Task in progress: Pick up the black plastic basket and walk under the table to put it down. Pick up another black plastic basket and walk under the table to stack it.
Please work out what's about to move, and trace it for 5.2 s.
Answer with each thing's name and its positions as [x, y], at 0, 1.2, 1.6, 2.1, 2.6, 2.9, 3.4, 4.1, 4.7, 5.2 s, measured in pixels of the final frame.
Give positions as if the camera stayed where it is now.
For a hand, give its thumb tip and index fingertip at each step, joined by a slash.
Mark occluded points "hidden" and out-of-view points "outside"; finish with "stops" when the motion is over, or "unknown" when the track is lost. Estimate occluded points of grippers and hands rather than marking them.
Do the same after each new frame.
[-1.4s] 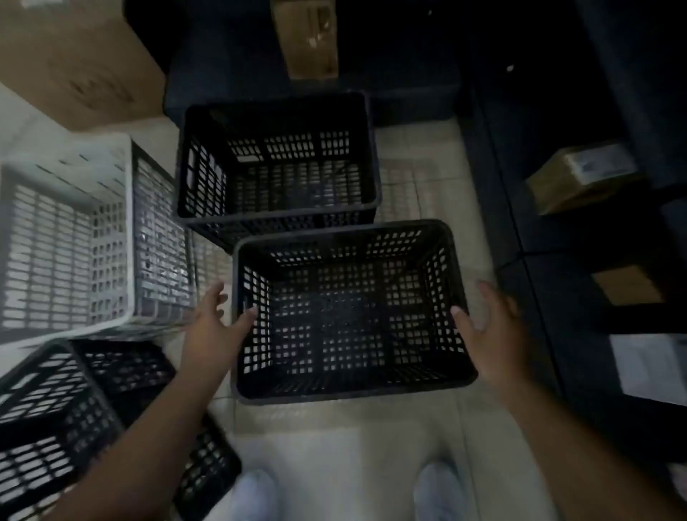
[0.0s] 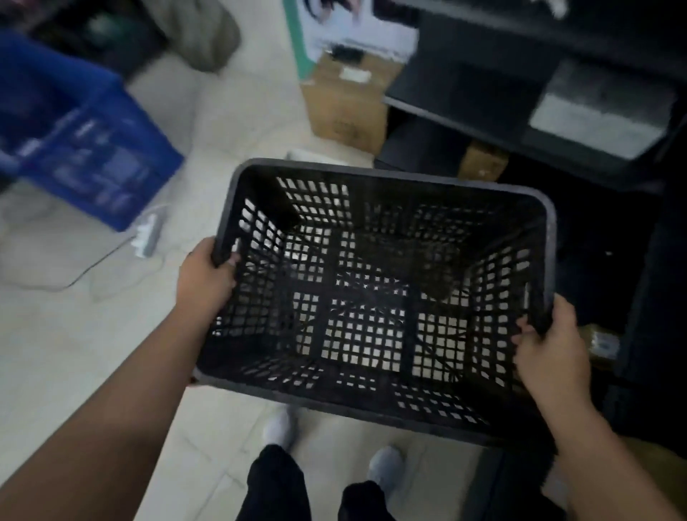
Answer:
black plastic basket: [376, 301] outside hidden outside outside outside outside outside stops
right hand: [528, 332]/[536, 295] outside unknown

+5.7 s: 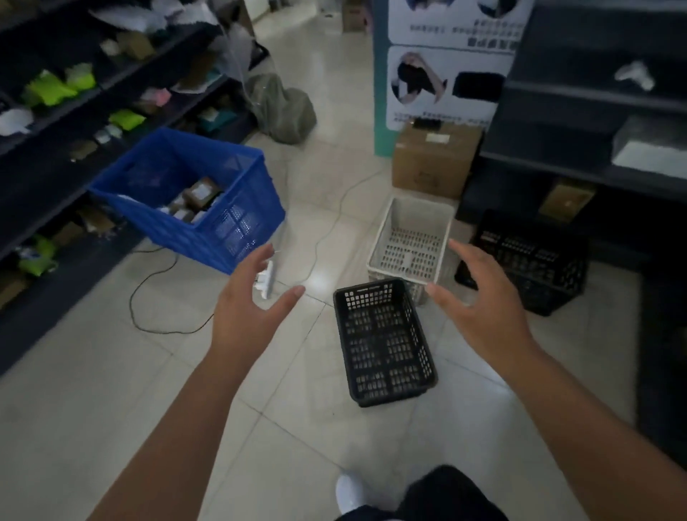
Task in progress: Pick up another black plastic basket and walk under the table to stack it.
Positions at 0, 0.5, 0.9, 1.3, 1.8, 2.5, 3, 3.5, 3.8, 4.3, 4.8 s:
black plastic basket: [383, 344] [383, 344] [383, 344] [383, 344] [383, 344] [383, 336] [416, 358] outside outside hidden hidden
left hand: [301, 286]/[274, 245] [388, 195]/[381, 163] [394, 187]/[405, 164] [359, 194]/[375, 180] [369, 271]/[374, 264] [383, 289]/[384, 285] [458, 282]/[464, 282] outside outside unknown
right hand: [430, 284]/[447, 239] [473, 230]/[495, 209] [458, 247]/[492, 250] [400, 287]/[432, 303] [390, 371]/[405, 382] [396, 387]/[415, 395] [389, 465]/[416, 488] outside unknown

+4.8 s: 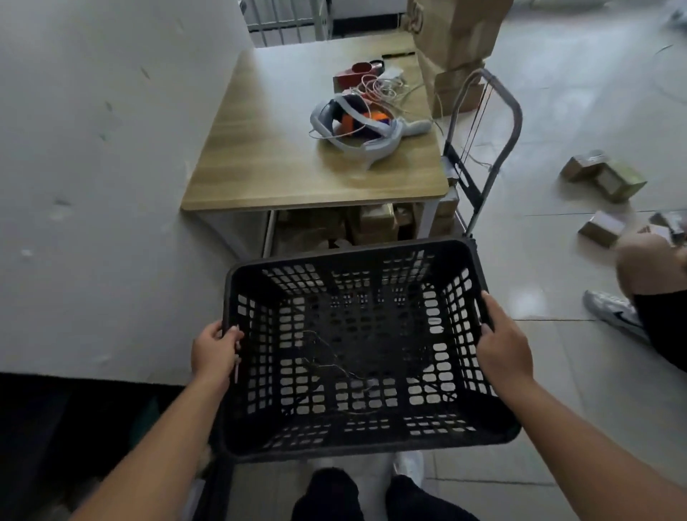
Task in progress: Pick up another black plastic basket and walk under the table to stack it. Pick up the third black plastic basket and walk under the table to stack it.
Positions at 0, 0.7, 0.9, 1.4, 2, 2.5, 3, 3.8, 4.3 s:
black plastic basket: [363, 349] [354, 305] [356, 308] [358, 305] [361, 301] [360, 299] [360, 299] hidden hidden
left hand: [234, 327]/[234, 324] [275, 292]/[271, 285] [280, 293]/[276, 289] [284, 291]/[281, 287] [288, 287]/[289, 284] [317, 275]/[303, 253] [390, 204]/[395, 166] unknown
right hand: [489, 328]/[486, 293] [431, 299]/[432, 278] [432, 302]/[432, 281] [432, 299]/[432, 280] [435, 297]/[434, 278] [419, 279]/[431, 260] [478, 243]/[519, 210] unknown

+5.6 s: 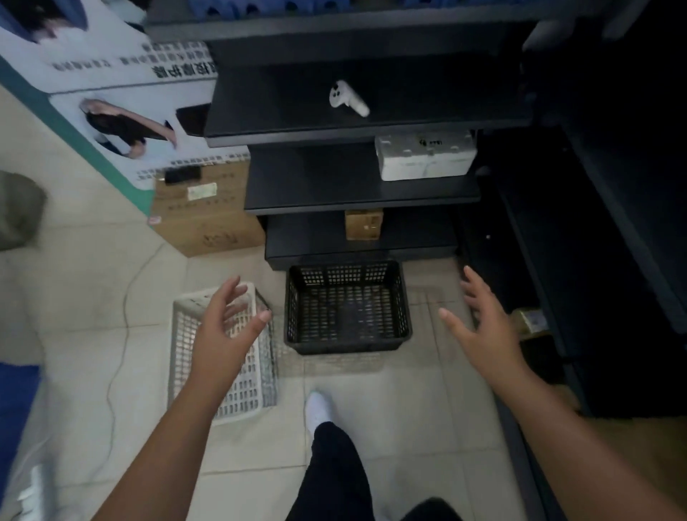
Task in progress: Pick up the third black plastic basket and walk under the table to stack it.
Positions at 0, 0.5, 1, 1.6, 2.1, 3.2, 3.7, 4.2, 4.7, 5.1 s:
black plastic basket: [347, 307] [347, 307] [347, 306] [351, 302] [324, 259] hidden hidden hidden hidden hidden
left hand: [264, 313]/[239, 276] [310, 281]/[297, 269] [301, 306]/[286, 294] [286, 304]/[286, 294] [227, 275]/[222, 267] unknown
right hand: [439, 310]/[465, 264] [403, 274]/[417, 257] [402, 300]/[406, 285] [412, 281]/[406, 273] [405, 215]/[398, 198] outside unknown

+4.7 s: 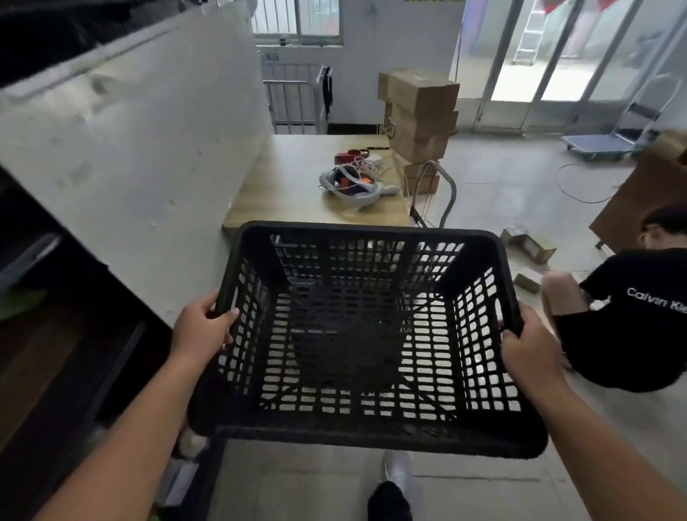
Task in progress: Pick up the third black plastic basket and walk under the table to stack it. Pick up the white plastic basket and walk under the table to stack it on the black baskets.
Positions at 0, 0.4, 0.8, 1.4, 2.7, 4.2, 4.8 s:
black plastic basket: [365, 338] [355, 271] [345, 261] [345, 266] stops
left hand: [233, 312]/[238, 303] [265, 254]/[266, 247] [272, 247]/[271, 241] [279, 252]/[280, 248] [332, 219]/[325, 206] unknown
right hand: [509, 331]/[501, 306] [448, 252]/[441, 237] [419, 245]/[414, 234] [407, 248]/[402, 240] [410, 221]/[422, 209] unknown

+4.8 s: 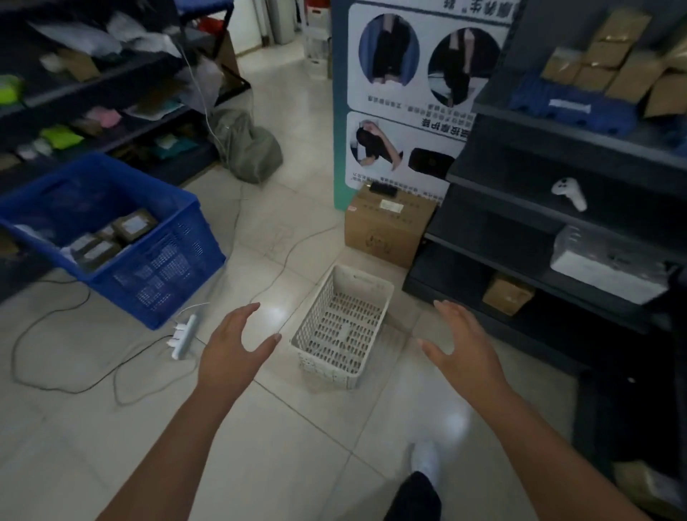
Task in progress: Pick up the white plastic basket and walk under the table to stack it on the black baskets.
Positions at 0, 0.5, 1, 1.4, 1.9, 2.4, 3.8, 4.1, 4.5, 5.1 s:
white plastic basket: [342, 325] [342, 325] [342, 325] [342, 325] [345, 325] [353, 324] outside outside hidden hidden
left hand: [278, 335]/[257, 305] [328, 268]/[301, 261] [330, 262]/[308, 262] [338, 313]/[321, 319] [324, 355]/[309, 361] [328, 362]/[315, 366] unknown
right hand: [422, 341]/[437, 302] [427, 235]/[427, 213] [399, 211]/[393, 197] [373, 247]/[368, 235] [361, 278]/[356, 268] [366, 266]/[358, 260] outside unknown

